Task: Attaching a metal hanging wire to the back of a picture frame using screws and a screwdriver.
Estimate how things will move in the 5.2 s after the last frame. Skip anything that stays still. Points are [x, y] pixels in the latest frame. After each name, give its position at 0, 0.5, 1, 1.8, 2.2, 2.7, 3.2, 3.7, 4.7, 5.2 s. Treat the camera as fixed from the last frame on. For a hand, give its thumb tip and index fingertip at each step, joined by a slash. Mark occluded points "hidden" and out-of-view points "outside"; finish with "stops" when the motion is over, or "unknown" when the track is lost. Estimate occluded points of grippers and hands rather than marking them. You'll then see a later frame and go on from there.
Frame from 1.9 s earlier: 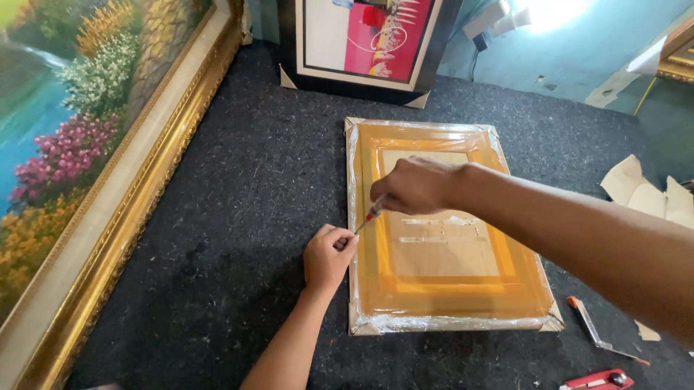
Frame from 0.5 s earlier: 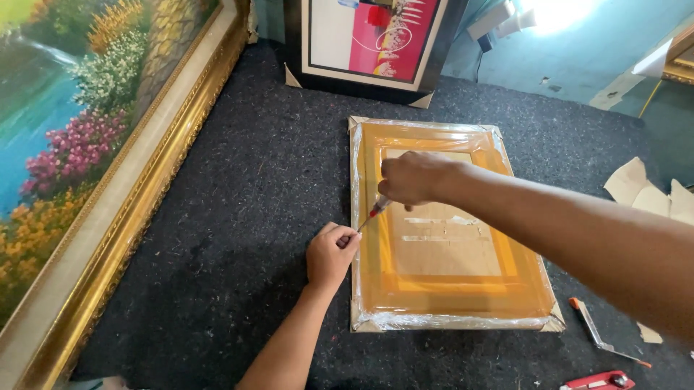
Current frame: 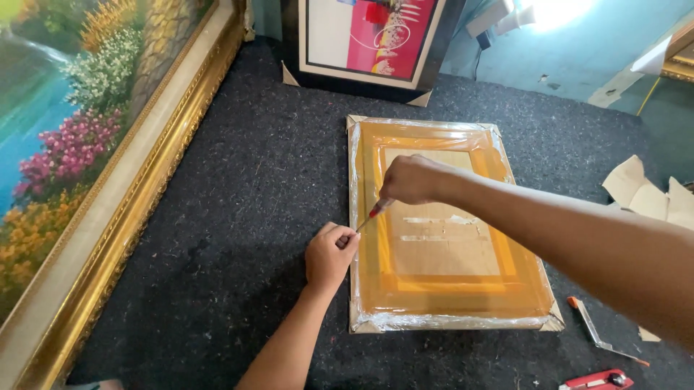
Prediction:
screwdriver with red and clear handle: [377, 209] [374, 211] [372, 216] [371, 214] [413, 242] [548, 317] [611, 317] stops
thin gray hanging wire: hidden hidden hidden hidden hidden outside outside outside [612, 379] [547, 369]
left hand: [358, 239]/[355, 238] [357, 240]/[355, 239] [359, 239]/[356, 238] [358, 239]/[354, 240] [352, 245]/[350, 242] [387, 292]/[389, 288] [571, 353]/[580, 341] outside [589, 335]/[551, 295] [523, 323]/[503, 292]
right hand: [380, 198]/[377, 195] [376, 204]/[373, 207] [390, 212]/[377, 215] [370, 203]/[368, 209] [438, 242]/[433, 264] [564, 331]/[552, 324] [664, 349]/[659, 330] outside [567, 326]/[565, 328] [510, 315]/[513, 326]

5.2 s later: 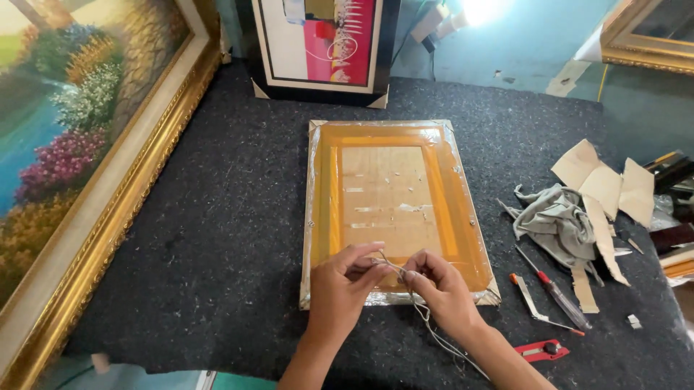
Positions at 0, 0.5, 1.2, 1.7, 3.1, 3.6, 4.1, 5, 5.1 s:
thin gray hanging wire: [421, 309] [370, 290] [335, 264] [326, 267] [320, 265] [323, 267] [322, 265] [334, 279] [334, 279]
left hand: [393, 269]/[385, 247] [351, 251]/[352, 247] [305, 225]/[306, 215] [302, 224]/[306, 216] stops
right hand: [406, 271]/[409, 281] [367, 259]/[367, 237] [329, 219]/[323, 223] [323, 214]/[317, 218] [326, 210]/[323, 212] [329, 207]/[325, 209] [326, 208]/[322, 210] [313, 229]/[319, 229] [311, 228]/[317, 228]

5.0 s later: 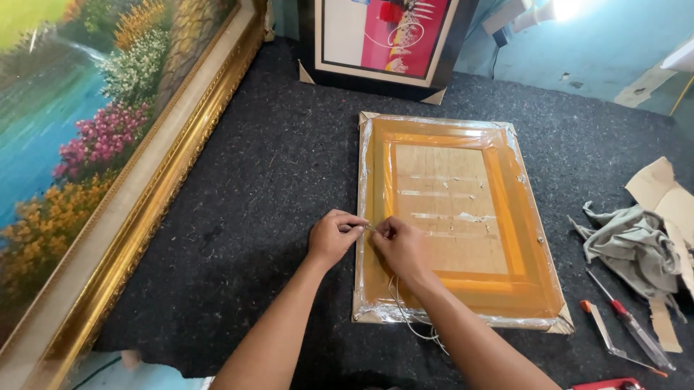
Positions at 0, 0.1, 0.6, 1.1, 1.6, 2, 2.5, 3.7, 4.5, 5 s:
left hand: [360, 229]/[365, 219] [360, 230]/[365, 220] [360, 229]/[365, 220] [357, 222]/[360, 219] [354, 221]/[357, 217] [369, 231]/[367, 223] [362, 231]/[361, 223] [361, 224]/[363, 223] [356, 223]/[359, 213] [374, 223]/[369, 225]
right hand: [371, 235]/[377, 236] [370, 235]/[376, 235] [369, 235]/[371, 231] [372, 229]/[375, 229] [376, 221]/[375, 225] [374, 227]/[374, 223] [369, 236]/[373, 235] [368, 235]/[371, 229] [372, 232]/[374, 229] [373, 231]/[384, 221]

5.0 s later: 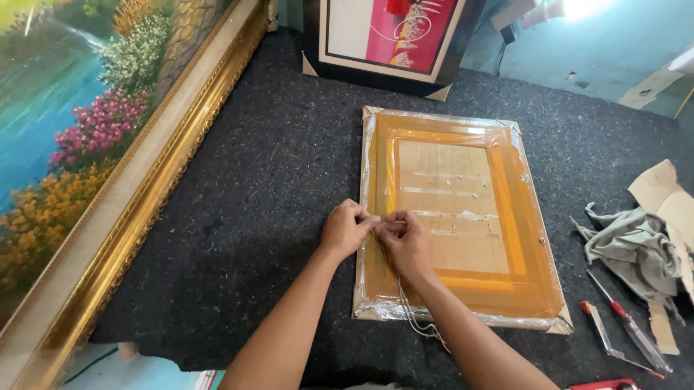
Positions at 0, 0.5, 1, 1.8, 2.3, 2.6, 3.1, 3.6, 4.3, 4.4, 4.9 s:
left hand: [377, 220]/[371, 222] [379, 223]/[365, 217] [364, 226]/[363, 221] [362, 223]/[359, 222] [364, 225]/[365, 220] [369, 226]/[373, 216] [367, 213]/[366, 219] [371, 226]/[367, 217] [361, 225]/[361, 221] [361, 225]/[361, 221] [360, 217]/[362, 212]
right hand: [376, 229]/[387, 219] [385, 226]/[385, 222] [375, 228]/[379, 215] [375, 225]/[375, 216] [375, 225]/[374, 218] [373, 230]/[381, 214] [368, 226]/[368, 219] [379, 229]/[380, 225] [370, 232]/[374, 230] stops

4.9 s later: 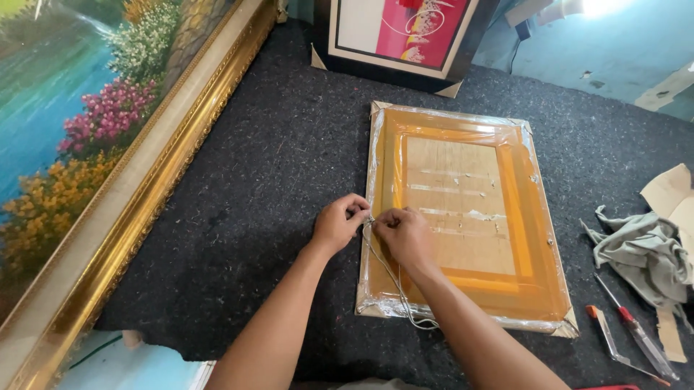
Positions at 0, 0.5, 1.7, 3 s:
thin gray hanging wire: [396, 282] [395, 281] [397, 270] [462, 253]
left hand: [366, 212]/[369, 208] [372, 217]/[373, 220] [349, 221]/[350, 231] [463, 258]/[456, 244]
right hand: [374, 225]/[380, 225] [375, 223]/[384, 221] [397, 280]/[405, 269] [460, 260]/[454, 236]

